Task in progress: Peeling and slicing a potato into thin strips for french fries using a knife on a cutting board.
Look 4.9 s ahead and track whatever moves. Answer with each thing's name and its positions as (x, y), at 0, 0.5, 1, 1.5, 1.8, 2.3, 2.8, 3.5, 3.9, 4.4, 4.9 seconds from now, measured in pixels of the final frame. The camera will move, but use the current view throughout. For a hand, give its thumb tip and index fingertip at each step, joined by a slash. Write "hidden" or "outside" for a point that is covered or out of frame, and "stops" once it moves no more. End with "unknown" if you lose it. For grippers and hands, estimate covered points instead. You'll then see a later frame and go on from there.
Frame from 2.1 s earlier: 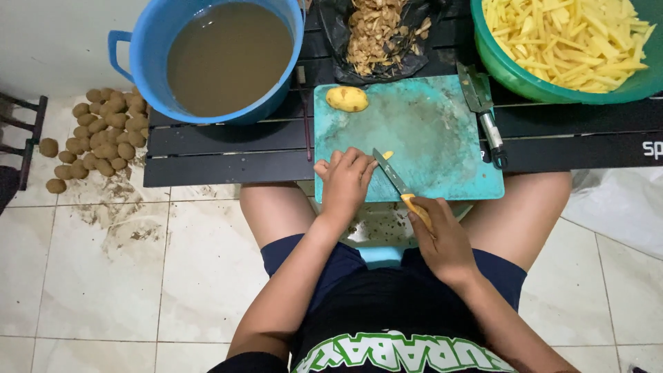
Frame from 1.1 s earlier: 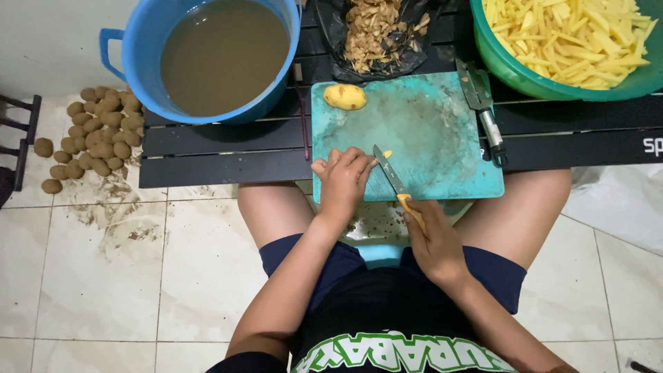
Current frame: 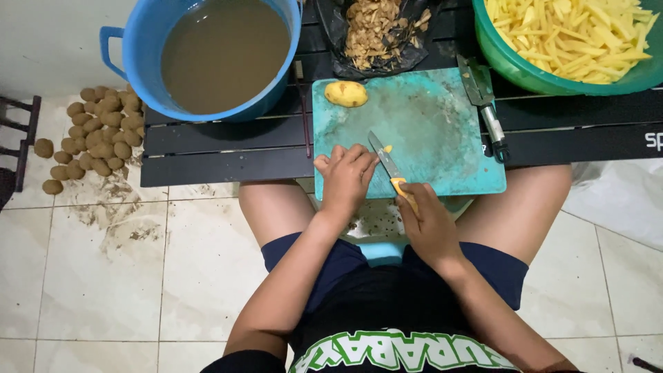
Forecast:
paring knife with yellow-orange handle: (394, 175) (412, 172) (411, 171) (409, 175) (406, 176) (411, 175) (398, 184) (411, 175) (440, 109) (390, 81) (427, 125)
right hand: (401, 198)/(400, 187) (433, 188)/(423, 181) (434, 185)/(422, 180) (433, 191)/(421, 184) (425, 193)/(416, 189) (427, 192)/(419, 187) (408, 205)/(407, 192) (415, 200)/(418, 189) (440, 139)/(449, 123) (410, 88)/(404, 84) (451, 131)/(442, 123)

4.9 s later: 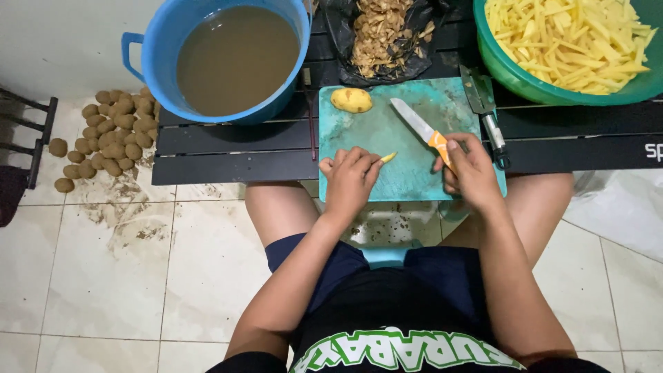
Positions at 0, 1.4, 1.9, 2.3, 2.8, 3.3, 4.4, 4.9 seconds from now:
paring knife with yellow-orange handle: (431, 136) (427, 174) (417, 183) (399, 198) (400, 197) (399, 200) (397, 198) (396, 194)
thin potato strip: (387, 157) (375, 153) (388, 171) (391, 169) (389, 163) stops
left hand: (380, 161)/(378, 161) (378, 163)/(367, 156) (382, 176)/(382, 172) (378, 173)/(375, 171) stops
right hand: (454, 142)/(446, 134) (443, 189)/(437, 180) (431, 200)/(424, 191) (408, 217)/(407, 200) (406, 220)/(405, 204) (406, 223)/(406, 206) (405, 221)/(405, 209) (403, 217)/(402, 204)

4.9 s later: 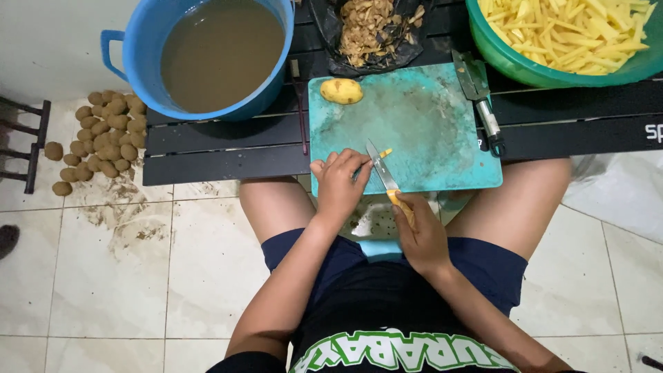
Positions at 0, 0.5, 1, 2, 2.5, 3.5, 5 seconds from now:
paring knife with yellow-orange handle: (391, 186) (392, 185) (391, 182) (394, 180) (395, 181) (404, 192) (411, 182)
right hand: (399, 209)/(397, 196) (397, 208)/(397, 194) (397, 203)/(396, 190) (399, 199)/(399, 189) (399, 202)/(402, 190) (417, 213)/(415, 198) (426, 197)/(419, 188)

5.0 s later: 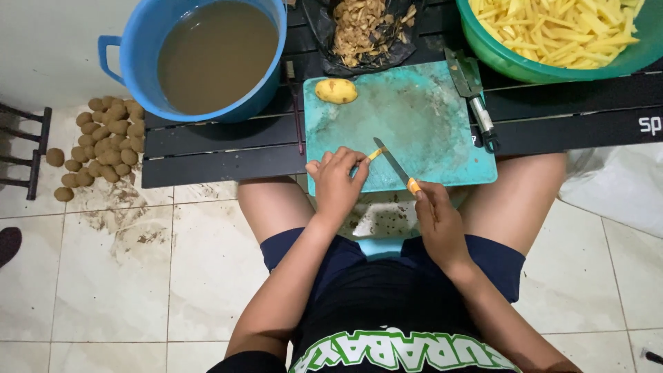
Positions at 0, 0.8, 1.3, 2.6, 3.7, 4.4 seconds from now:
paring knife with yellow-orange handle: (407, 180) (408, 187) (403, 188) (393, 192) (390, 183) (387, 181)
right hand: (422, 195)/(416, 187) (423, 203)/(416, 191) (419, 205)/(413, 192) (401, 213)/(400, 198) (396, 204)/(397, 189) (393, 203)/(393, 189)

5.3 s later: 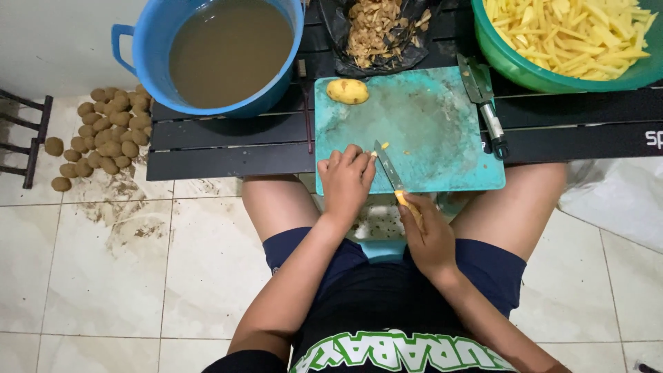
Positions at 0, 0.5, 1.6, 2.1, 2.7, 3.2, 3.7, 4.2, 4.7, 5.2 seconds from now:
paring knife with yellow-orange handle: (398, 188) (398, 187) (402, 176) (412, 180) (411, 179) (410, 180) (410, 180) (409, 181) (405, 179) (404, 177)
right hand: (405, 207)/(405, 195) (407, 207)/(407, 195) (413, 193)/(408, 185) (428, 196)/(420, 189) (428, 192)/(420, 182) (427, 192)/(419, 183) (429, 193)/(420, 183) (429, 194)/(419, 184) (424, 190)/(414, 183) (421, 188)/(409, 182)

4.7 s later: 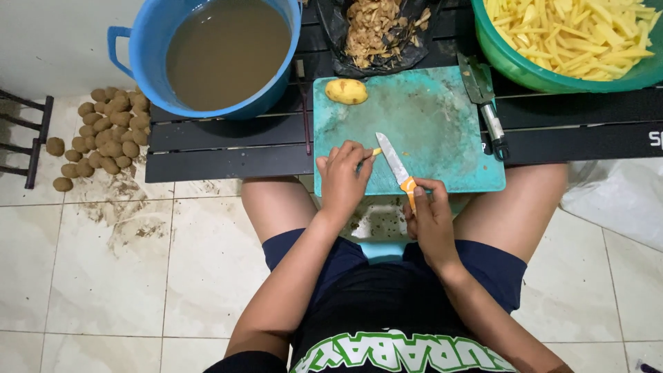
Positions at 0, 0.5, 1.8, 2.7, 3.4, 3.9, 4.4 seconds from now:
paring knife with yellow-orange handle: (403, 178) (402, 176) (400, 178) (395, 181) (401, 183) (399, 195) (399, 195)
right hand: (423, 190)/(412, 182) (419, 187)/(408, 182) (419, 190)/(408, 183) (406, 199)/(400, 182) (412, 205)/(408, 187) (409, 215)/(402, 198) (409, 217)/(404, 200)

